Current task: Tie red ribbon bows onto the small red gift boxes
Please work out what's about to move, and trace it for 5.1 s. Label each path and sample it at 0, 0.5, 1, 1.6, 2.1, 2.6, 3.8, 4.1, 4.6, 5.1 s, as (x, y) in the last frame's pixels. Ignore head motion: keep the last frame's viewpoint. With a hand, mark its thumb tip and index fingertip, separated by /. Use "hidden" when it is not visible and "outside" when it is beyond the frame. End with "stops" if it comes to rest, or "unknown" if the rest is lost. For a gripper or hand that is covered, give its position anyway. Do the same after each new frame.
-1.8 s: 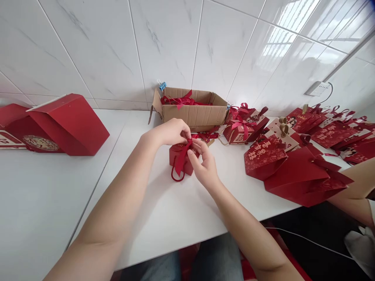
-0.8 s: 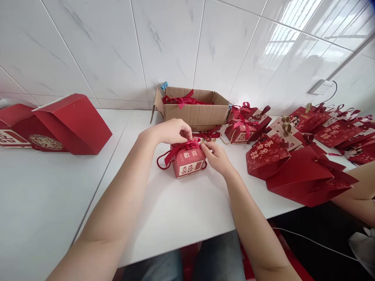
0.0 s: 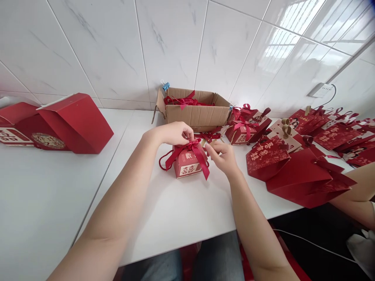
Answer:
right hand: (206, 146)/(212, 161) (206, 148)/(202, 139) (211, 148)/(197, 145) (213, 154)/(197, 152) (207, 155)/(200, 145) (211, 159)/(196, 152) (214, 159)/(200, 144) (206, 158)/(200, 150) (209, 158)/(197, 151) (209, 161)/(195, 152)

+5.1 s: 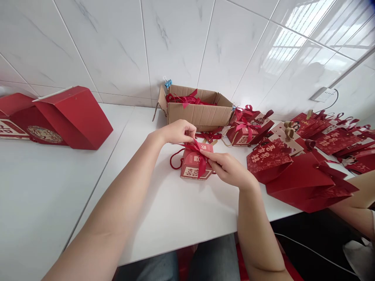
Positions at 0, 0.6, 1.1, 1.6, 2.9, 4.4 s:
red satin ribbon bow: (197, 148) (203, 148) (204, 147) (204, 149) (205, 153) (206, 152)
left hand: (192, 142)/(191, 143) (202, 150)/(188, 150) (195, 160)/(189, 155) (198, 159)/(184, 152) (197, 158)/(193, 154) (208, 159)/(201, 155)
right hand: (211, 161)/(197, 152) (215, 146)/(210, 141) (223, 140)/(218, 137) (217, 139)/(213, 141) (216, 148)/(211, 141) (215, 149)/(213, 145)

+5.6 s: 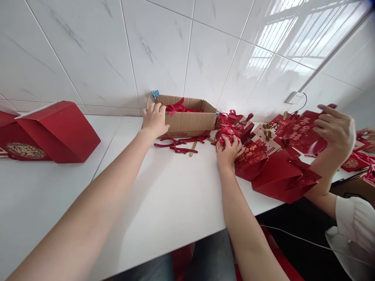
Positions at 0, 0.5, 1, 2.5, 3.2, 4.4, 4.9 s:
small red gift box: (227, 145) (230, 148) (213, 150) stops
open cardboard box: (183, 118) (177, 118) (178, 118) (177, 118) stops
bunch of red ribbons: (179, 108) (179, 108) (177, 122) (187, 104) (212, 103) (188, 127) (188, 127)
flat red and white paper box: hidden hidden hidden hidden (179, 129) (170, 127) (179, 106)
left hand: (168, 125)/(167, 111) (150, 143)/(158, 140) (153, 150)/(158, 148) (154, 146)/(159, 146) stops
right hand: (223, 145)/(223, 138) (224, 144)/(227, 137) (175, 143)/(170, 109) (197, 106)/(201, 104) (217, 104)/(214, 97) (160, 142)/(162, 138) (190, 115)/(189, 114)

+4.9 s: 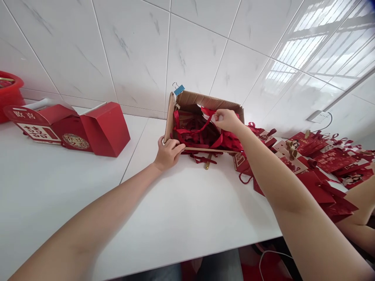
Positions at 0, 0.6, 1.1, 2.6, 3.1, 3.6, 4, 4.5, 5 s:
bunch of red ribbons: (227, 139) (227, 139) (227, 139) (253, 126) (251, 125) (247, 126) (248, 126) (244, 125) (242, 126)
flat red and white paper box: (210, 115) (225, 114) (216, 116) (228, 120) (226, 121) stops
red cord with dark red strap: hidden hidden hidden hidden hidden (198, 123) (200, 105) (146, 148) (160, 129)
left hand: (181, 148)/(184, 148) (181, 148)/(184, 148) (181, 149)/(184, 149) (202, 138)/(204, 130) (201, 127)/(205, 124) (197, 126)/(199, 124) (200, 87)/(194, 90) (160, 91)/(151, 95) (159, 104)/(154, 108)
right hand: (217, 124)/(217, 122) (231, 122)/(234, 120) (222, 129)/(221, 128) (232, 137)/(232, 136) (230, 139)/(231, 138) stops

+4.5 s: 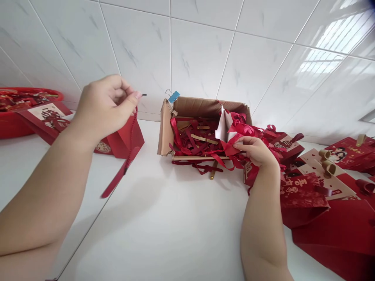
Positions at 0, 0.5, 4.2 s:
open cardboard box: (205, 130) (206, 130) (190, 124)
bunch of red ribbons: (240, 131) (239, 133) (225, 137)
flat red and white paper box: (225, 126) (225, 126) (219, 120)
red cord with dark red strap: (126, 156) (149, 135) hidden
left hand: (139, 96)/(134, 101) (145, 109)/(143, 113) (195, 147)/(205, 143)
right hand: (232, 146)/(235, 144) (233, 146)/(236, 144) (231, 139)/(231, 136)

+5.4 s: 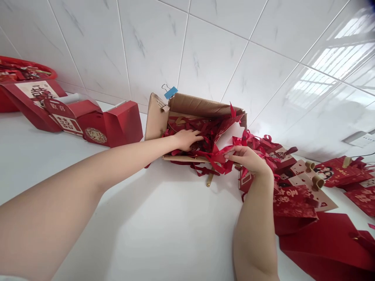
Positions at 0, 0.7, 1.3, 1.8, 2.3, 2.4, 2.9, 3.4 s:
bunch of red ribbons: (223, 156) (223, 157) (223, 157) (223, 154) (223, 152) (224, 152) (227, 135) (211, 127)
flat red and white paper box: (227, 131) (227, 135) (228, 135) (228, 133) (229, 132) (228, 131) (222, 121) hidden
dark red handle strap: hidden hidden hidden hidden hidden hidden (198, 120) (203, 101)
left hand: (191, 148)/(204, 140) (186, 131)/(188, 135) (184, 141)/(191, 135) (191, 133)/(194, 134) (194, 139)/(197, 138) (195, 143)/(199, 140) (205, 115)/(202, 116) (202, 94)/(201, 99)
right hand: (225, 156)/(224, 156) (224, 157)/(223, 156) (224, 156)/(223, 155) (224, 155)/(223, 154) (223, 152)/(221, 151) (223, 152)/(220, 151) (224, 145)/(221, 137) (224, 142)/(223, 130)

